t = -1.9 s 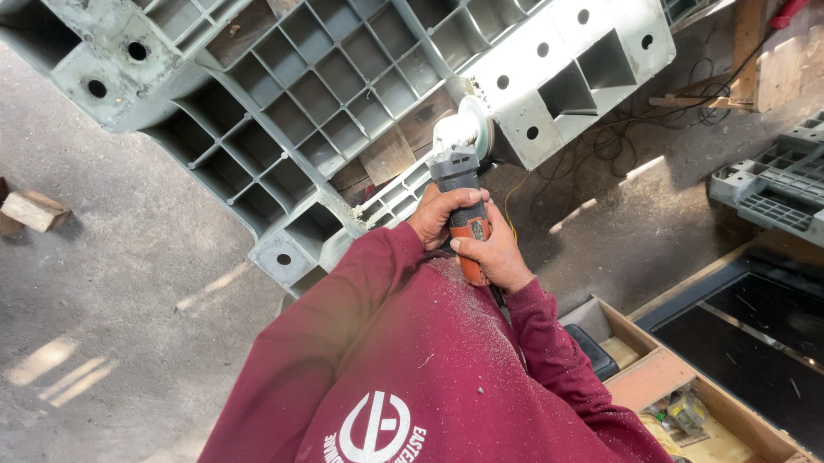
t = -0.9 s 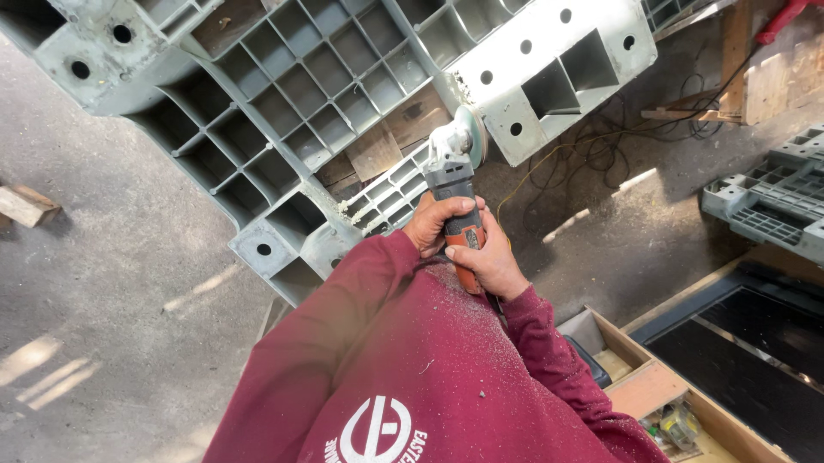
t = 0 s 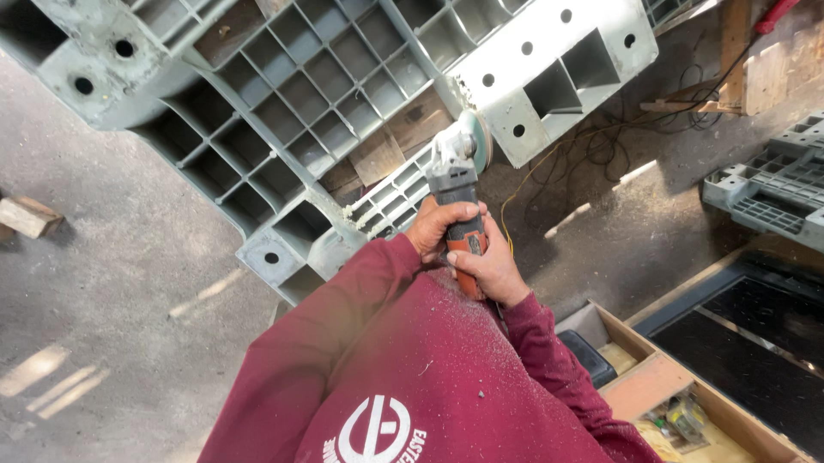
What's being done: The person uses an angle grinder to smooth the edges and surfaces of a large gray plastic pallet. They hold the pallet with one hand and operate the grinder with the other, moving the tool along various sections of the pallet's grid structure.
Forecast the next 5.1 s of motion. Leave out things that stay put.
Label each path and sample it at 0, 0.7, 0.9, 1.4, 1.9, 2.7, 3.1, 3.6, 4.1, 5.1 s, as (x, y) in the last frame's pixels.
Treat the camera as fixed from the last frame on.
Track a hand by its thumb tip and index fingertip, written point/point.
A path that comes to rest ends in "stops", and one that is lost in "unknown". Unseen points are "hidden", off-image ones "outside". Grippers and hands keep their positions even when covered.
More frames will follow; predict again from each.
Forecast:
orange and gray angle grinder: (458, 197) (462, 209) (464, 198) (464, 211) (441, 165) (460, 202) (447, 167) (458, 188) (446, 165) (452, 172)
left hand: (470, 210)/(480, 207) (473, 220)/(482, 216) (474, 209)/(481, 205) (479, 215)/(483, 209) (452, 170)/(459, 168) (477, 210)/(481, 206) (459, 170)/(465, 169) (471, 197)/(478, 196) (456, 170)/(465, 169) (462, 176)/(471, 175)
right hand: (452, 256)/(461, 218) (455, 265)/(465, 220) (458, 255)/(468, 211) (460, 263)/(475, 213) (437, 222)/(446, 178) (456, 258)/(465, 216) (443, 223)/(450, 181) (455, 245)/(464, 203) (442, 221)/(452, 176) (447, 227)/(457, 187)

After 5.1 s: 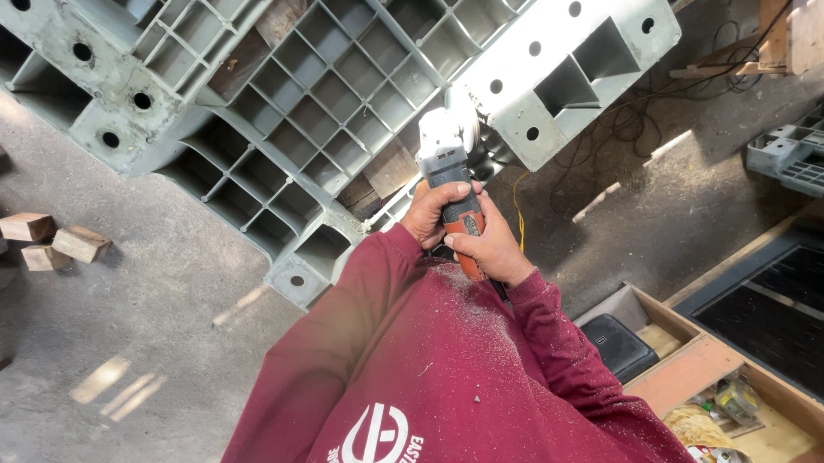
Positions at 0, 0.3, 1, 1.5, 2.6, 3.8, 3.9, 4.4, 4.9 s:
orange and gray angle grinder: (452, 183) (455, 186) (456, 191) (462, 201) (467, 219) (457, 214) (448, 192) (447, 178) (473, 215)
left hand: (461, 187)/(472, 184) (464, 191)/(473, 184) (465, 197)/(476, 192) (472, 209)/(484, 205) (478, 226)/(488, 219) (472, 220)/(479, 212) (460, 198)/(468, 194) (458, 184)/(468, 184) (488, 222)/(496, 218)
right hand: (451, 238)/(459, 196) (452, 241)/(460, 199) (454, 248)/(463, 204) (460, 258)/(469, 216) (462, 273)/(473, 225) (457, 270)/(469, 213) (447, 251)/(453, 203) (447, 236)/(455, 189) (469, 272)/(477, 227)

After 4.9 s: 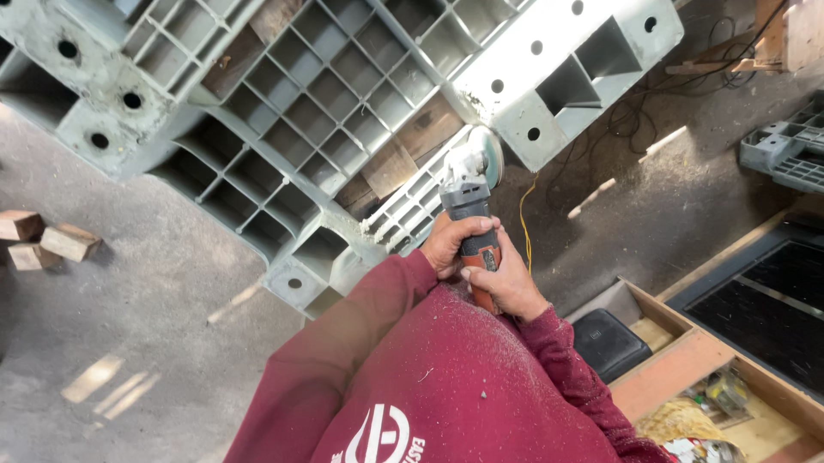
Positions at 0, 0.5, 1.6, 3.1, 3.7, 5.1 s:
orange and gray angle grinder: (471, 216) (450, 178) (466, 207) (464, 212) (463, 208) (459, 208)
left hand: (486, 223)/(494, 219) (462, 185)/(469, 179) (480, 214)/(486, 207) stops
right hand: (467, 273)/(475, 229) (451, 241)/(457, 188) (470, 270)/(474, 218) (464, 268)/(475, 216) stops

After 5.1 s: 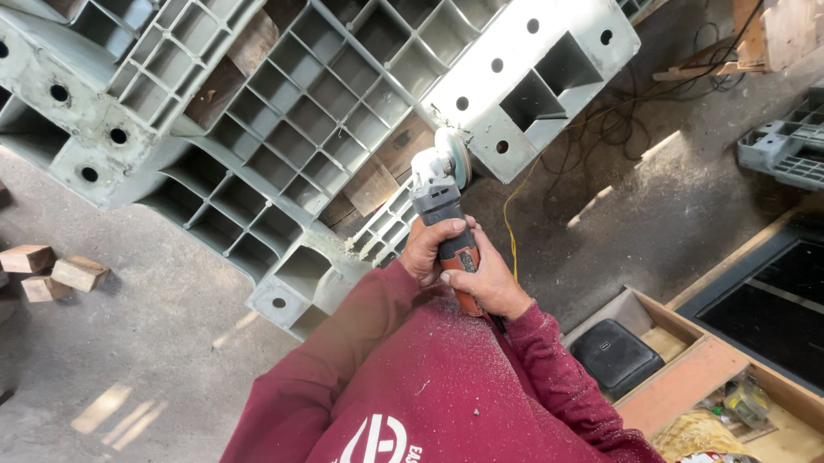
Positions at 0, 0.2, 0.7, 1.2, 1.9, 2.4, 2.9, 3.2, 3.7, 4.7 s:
orange and gray angle grinder: (444, 219) (449, 222) (439, 208) (429, 193) (432, 189) (448, 225) (429, 201) (441, 219) (427, 212) (432, 211)
left hand: (460, 225)/(469, 221) (460, 226)/(469, 221) (448, 211)/(455, 201) (444, 203)/(455, 198) (444, 198)/(455, 193) (460, 231)/(468, 225) (440, 205)/(447, 196) (450, 223)/(461, 217) (441, 217)/(451, 212) (442, 214)/(455, 212)
right hand: (449, 276)/(458, 223) (449, 275)/(460, 221) (439, 262)/(446, 210) (435, 256)/(441, 209) (436, 250)/(442, 205) (447, 280)/(456, 228) (432, 257)/(442, 205) (446, 274)/(452, 224) (437, 270)/(440, 221) (439, 265)/(443, 224)

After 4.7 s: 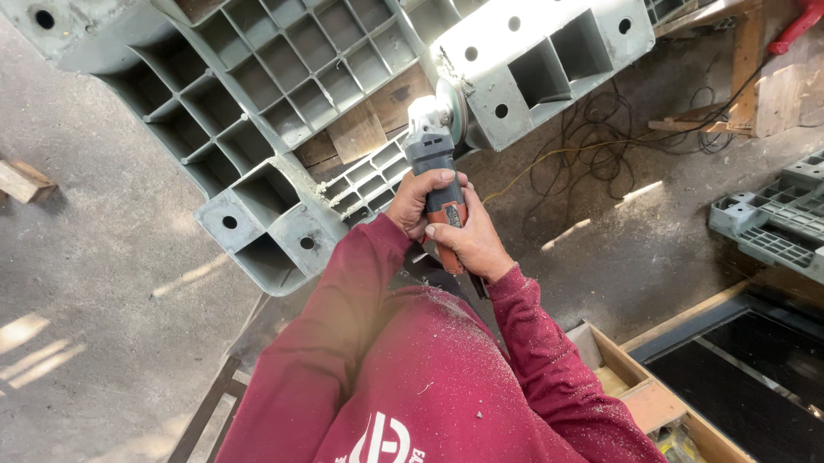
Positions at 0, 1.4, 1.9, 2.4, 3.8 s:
orange and gray angle grinder: (435, 171) (470, 145) (531, 235) (554, 241) (521, 180)
left hand: (445, 175)/(459, 178) (495, 138)/(490, 144) (559, 256)/(547, 230) (578, 282)/(539, 227) (476, 314)/(481, 237)
right hand: (431, 229)/(443, 189) (484, 195)/(457, 181) (529, 297)/(501, 270) (524, 274)/(530, 244) (509, 210)/(494, 193)

